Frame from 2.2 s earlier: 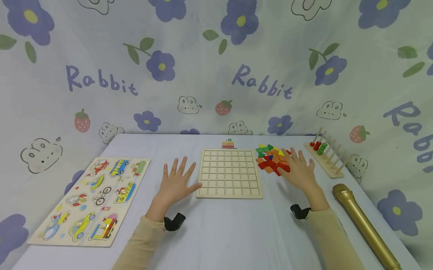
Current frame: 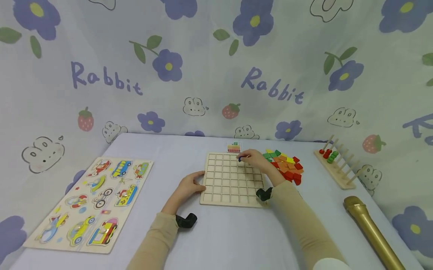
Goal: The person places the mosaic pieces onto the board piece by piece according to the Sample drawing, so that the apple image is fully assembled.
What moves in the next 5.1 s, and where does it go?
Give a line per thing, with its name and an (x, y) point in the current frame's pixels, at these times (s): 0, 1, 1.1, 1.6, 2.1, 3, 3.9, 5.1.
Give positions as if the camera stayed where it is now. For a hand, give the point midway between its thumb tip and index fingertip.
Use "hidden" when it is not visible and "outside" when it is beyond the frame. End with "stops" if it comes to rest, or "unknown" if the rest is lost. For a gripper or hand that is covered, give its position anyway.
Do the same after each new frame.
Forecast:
blue mosaic piece: (239, 159) (227, 163) stops
green mosaic piece: (270, 160) (270, 160) (270, 160) (270, 160) (269, 161) (268, 161) (245, 154) (232, 158)
right hand: (236, 159) (221, 160) (221, 161) (221, 160) (252, 153) (266, 162) (242, 151) (231, 157)

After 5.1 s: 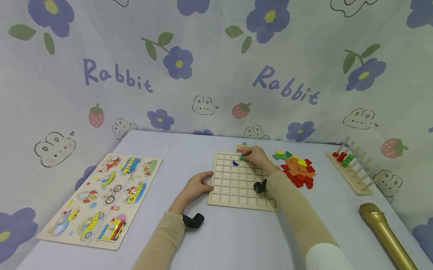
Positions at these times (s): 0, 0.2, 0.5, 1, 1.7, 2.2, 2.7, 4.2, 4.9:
green mosaic piece: (277, 157) (277, 157) (277, 157) (277, 156) (264, 155) (250, 159) stops
green mosaic piece: (288, 154) (288, 154) (288, 154) (288, 154) (288, 154) (288, 154) (288, 154) (289, 153) (260, 160)
right hand: (240, 157) (240, 156) (253, 150) (277, 158) (259, 156) (246, 159) (246, 159) (288, 154) (258, 158)

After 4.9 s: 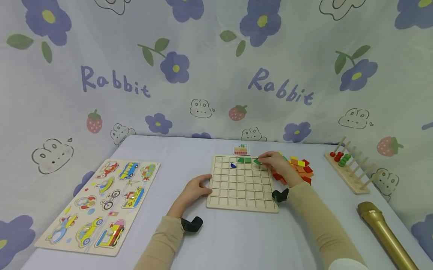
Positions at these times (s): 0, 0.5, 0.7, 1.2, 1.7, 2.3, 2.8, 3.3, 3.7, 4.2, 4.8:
green mosaic piece: (257, 161) (249, 162) (248, 164) stops
green mosaic piece: (282, 158) (282, 158) (282, 158) (282, 158) (282, 158) (282, 158) (254, 153) (239, 161) (240, 164) stops
right hand: (256, 159) (246, 161) (246, 162) (246, 165) (269, 156) (282, 160) (252, 154) (235, 163) (236, 166) (239, 163) (277, 155)

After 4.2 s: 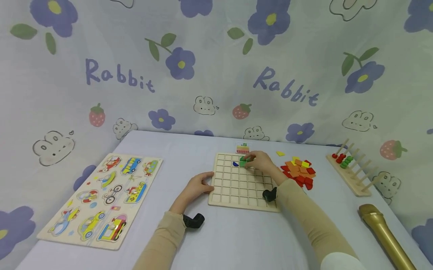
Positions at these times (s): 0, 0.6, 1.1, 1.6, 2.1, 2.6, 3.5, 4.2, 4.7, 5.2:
yellow square mosaic piece: (280, 154) (280, 154) (280, 156) (274, 155) (237, 159) (220, 169) stops
yellow square mosaic piece: (305, 164) (305, 164) (305, 164) (305, 164) (305, 164) (305, 164) (305, 164) (306, 163) (306, 163) (294, 154)
right hand: (242, 162) (279, 155) (277, 159) (270, 156) (233, 158) (216, 167) (232, 157) (297, 158) (305, 164) (291, 152)

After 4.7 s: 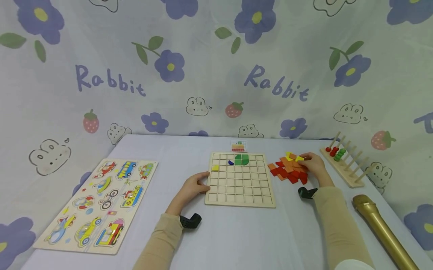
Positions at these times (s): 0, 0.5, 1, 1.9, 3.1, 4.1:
yellow square mosaic piece: (299, 158) (287, 150) (241, 161) (222, 168) stops
right hand: (298, 159) (284, 148) (239, 159) (220, 168) (286, 155) (294, 160)

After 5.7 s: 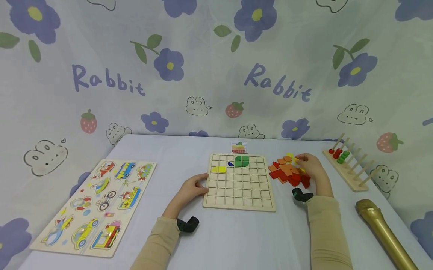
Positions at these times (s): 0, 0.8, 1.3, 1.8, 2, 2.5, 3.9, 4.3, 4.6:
yellow square mosaic piece: (296, 160) (233, 166) (229, 169) stops
yellow square mosaic piece: hidden hidden hidden hidden hidden hidden (283, 161) (275, 159) (255, 161)
right hand: (293, 160) (229, 164) (226, 170) (241, 160) (265, 155) (289, 164) (280, 160) (273, 152) (251, 156)

